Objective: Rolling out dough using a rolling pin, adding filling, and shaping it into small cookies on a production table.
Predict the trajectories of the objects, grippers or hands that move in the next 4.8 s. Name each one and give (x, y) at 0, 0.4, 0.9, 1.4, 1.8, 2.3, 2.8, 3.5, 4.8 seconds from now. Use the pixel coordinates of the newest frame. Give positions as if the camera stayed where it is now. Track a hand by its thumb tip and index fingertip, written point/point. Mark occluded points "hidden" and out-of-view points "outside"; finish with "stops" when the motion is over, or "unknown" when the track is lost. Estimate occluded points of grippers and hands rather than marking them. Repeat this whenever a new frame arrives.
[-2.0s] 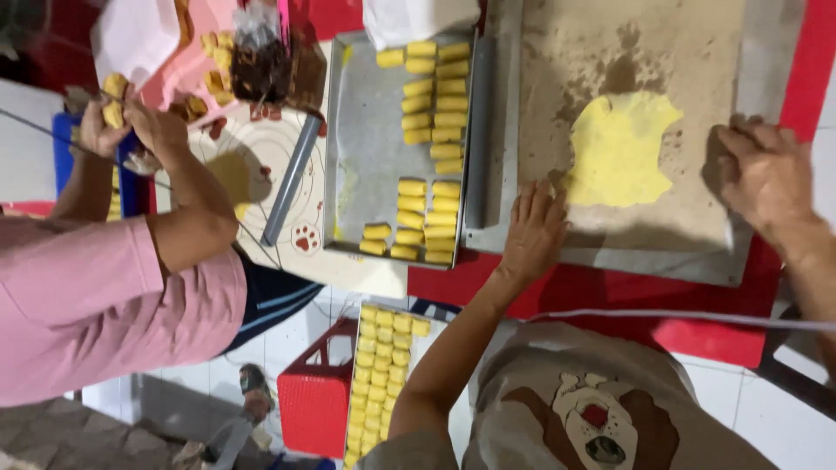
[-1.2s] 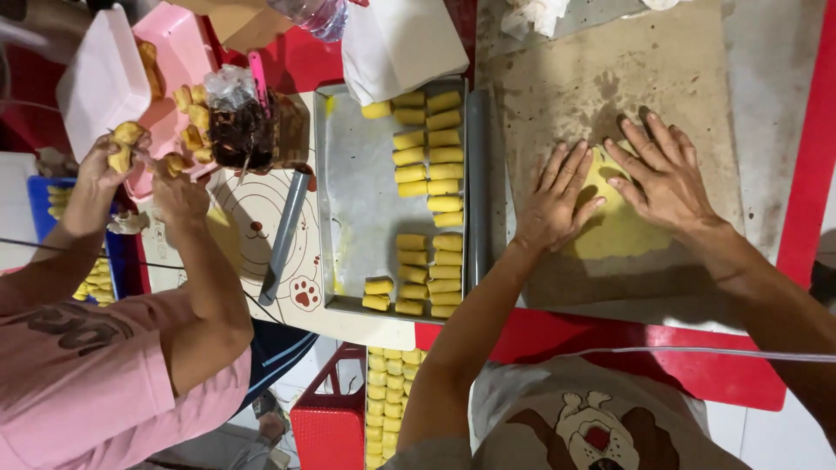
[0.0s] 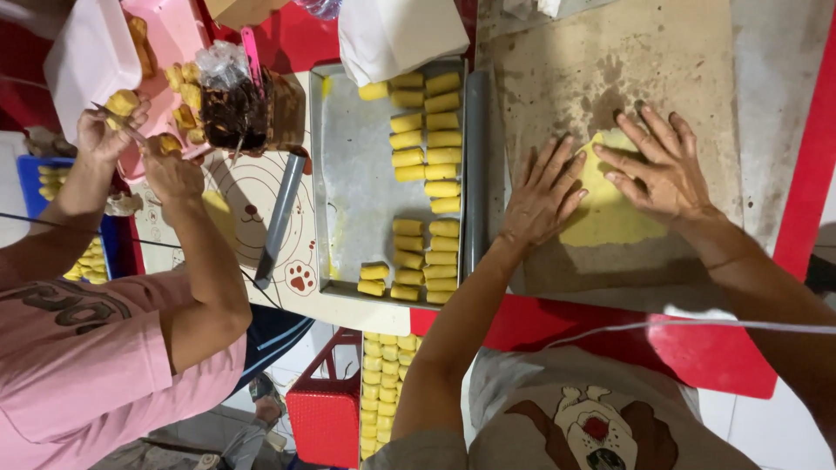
grey rolling pin: (477, 166) (477, 166) (477, 166) (477, 166) (477, 166) (484, 152) (633, 161) (655, 154) (700, 172)
flat yellow dough sheet: (611, 193) (610, 198) (622, 186) (626, 179) stops
left hand: (585, 193)/(585, 154) (561, 181)/(568, 151) (597, 195)/(561, 134) (406, 172)/(377, 147) (359, 204)/(339, 184) (496, 204)/(468, 173) (612, 179)/(615, 135) (657, 170)/(680, 117) (559, 133)/(569, 100)
right hand: (608, 170)/(597, 147) (619, 169)/(610, 140) (671, 169)/(687, 125) unknown

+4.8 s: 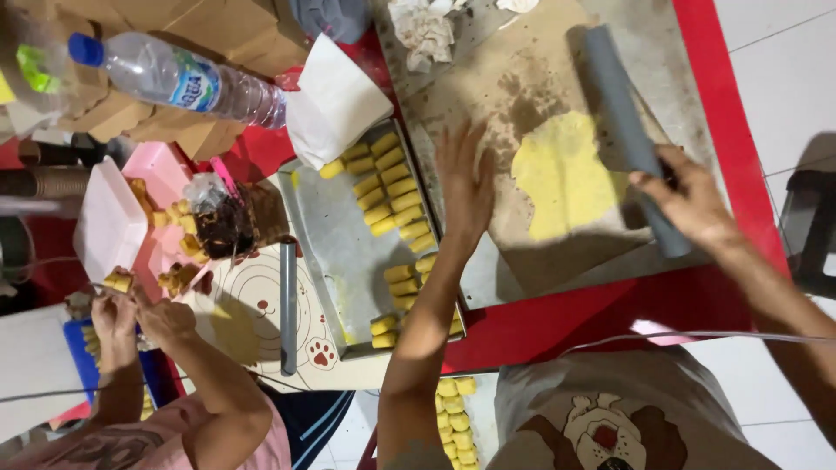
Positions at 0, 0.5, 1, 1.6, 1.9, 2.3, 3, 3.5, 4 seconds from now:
grey rolling pin: (632, 141) (465, 201) (525, 183) (555, 170) (560, 173) (554, 178) (539, 182) (519, 194) (481, 206)
left hand: (489, 153)/(485, 124) (468, 245)/(459, 223) (485, 233)/(482, 207) (566, 163)/(532, 107) (575, 167)/(538, 105) (571, 161)/(536, 113) (552, 169)/(524, 122) (502, 182)/(500, 139) (472, 256)/(460, 235)
right hand: (636, 175)/(640, 155) (488, 244)/(489, 206) (538, 237)/(547, 198) (567, 221)/(577, 185) (550, 231)/(567, 186) (526, 249)/(553, 196) (523, 256)/(533, 207) (507, 268)/(485, 239) (483, 258)/(469, 223)

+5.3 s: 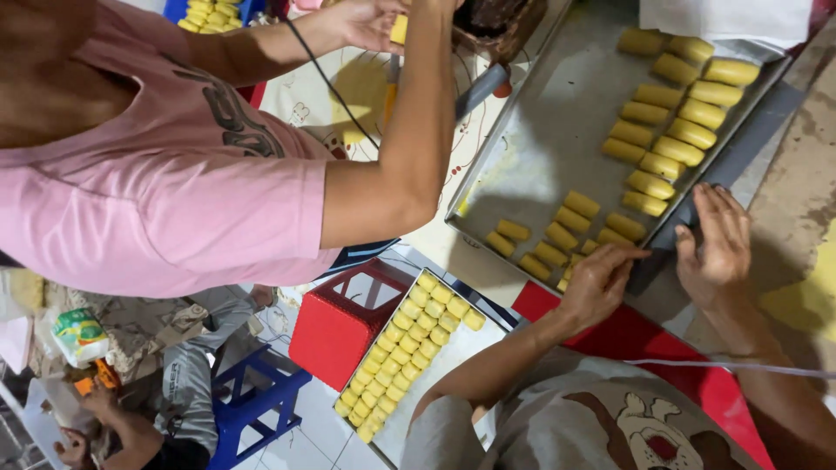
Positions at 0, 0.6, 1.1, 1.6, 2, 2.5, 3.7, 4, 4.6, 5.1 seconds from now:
left hand: (627, 264)/(648, 254) (605, 257)/(629, 239) (570, 242)/(584, 233) (611, 250)/(631, 241) (619, 269)/(636, 261) (619, 274)/(638, 264) (638, 278)/(652, 268) (641, 273)/(656, 266) (635, 266)/(653, 260) (629, 264)/(648, 257)
right hand: (684, 225)/(697, 189) (696, 223)/(697, 197) (716, 252)/(719, 221) (743, 282)/(747, 249) (730, 304)/(728, 269) (711, 300)/(703, 267) (714, 294)/(704, 268) (705, 289)/(703, 265) (716, 294)/(714, 268) (719, 296)/(714, 270)

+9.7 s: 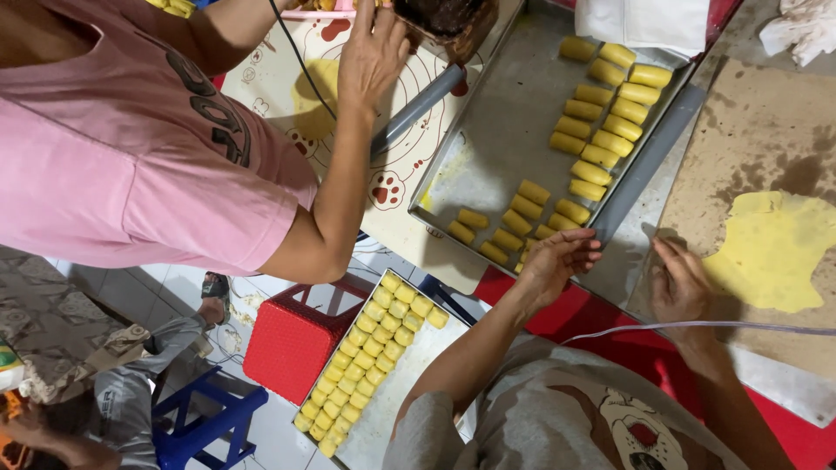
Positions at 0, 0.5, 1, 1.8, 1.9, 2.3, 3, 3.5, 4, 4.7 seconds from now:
left hand: (580, 241)/(593, 233) (579, 242)/(592, 234) (581, 242)/(593, 233) (579, 239)/(592, 233) (579, 240)/(592, 233) (577, 239)/(591, 232) (577, 238)/(592, 230) (578, 238)/(591, 230) (581, 236)/(596, 229) (579, 117)/(515, 81)

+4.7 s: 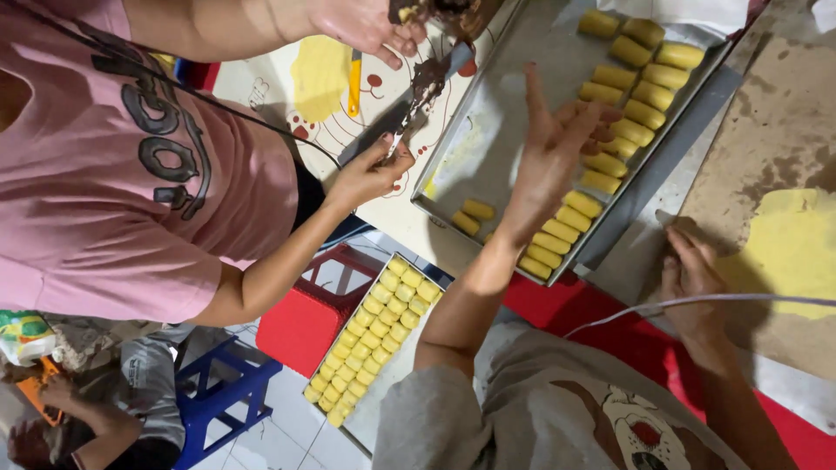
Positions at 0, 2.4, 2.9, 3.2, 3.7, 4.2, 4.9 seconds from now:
chocolate-covered banana piece: (408, 10) (470, 5) outside outside outside (647, 32) (790, 266)
left hand: (592, 110)/(524, 64) (467, 37)/outside (452, 26)/outside (456, 12)/outside outside (637, 64)/(612, 15) (771, 286)/(752, 238)

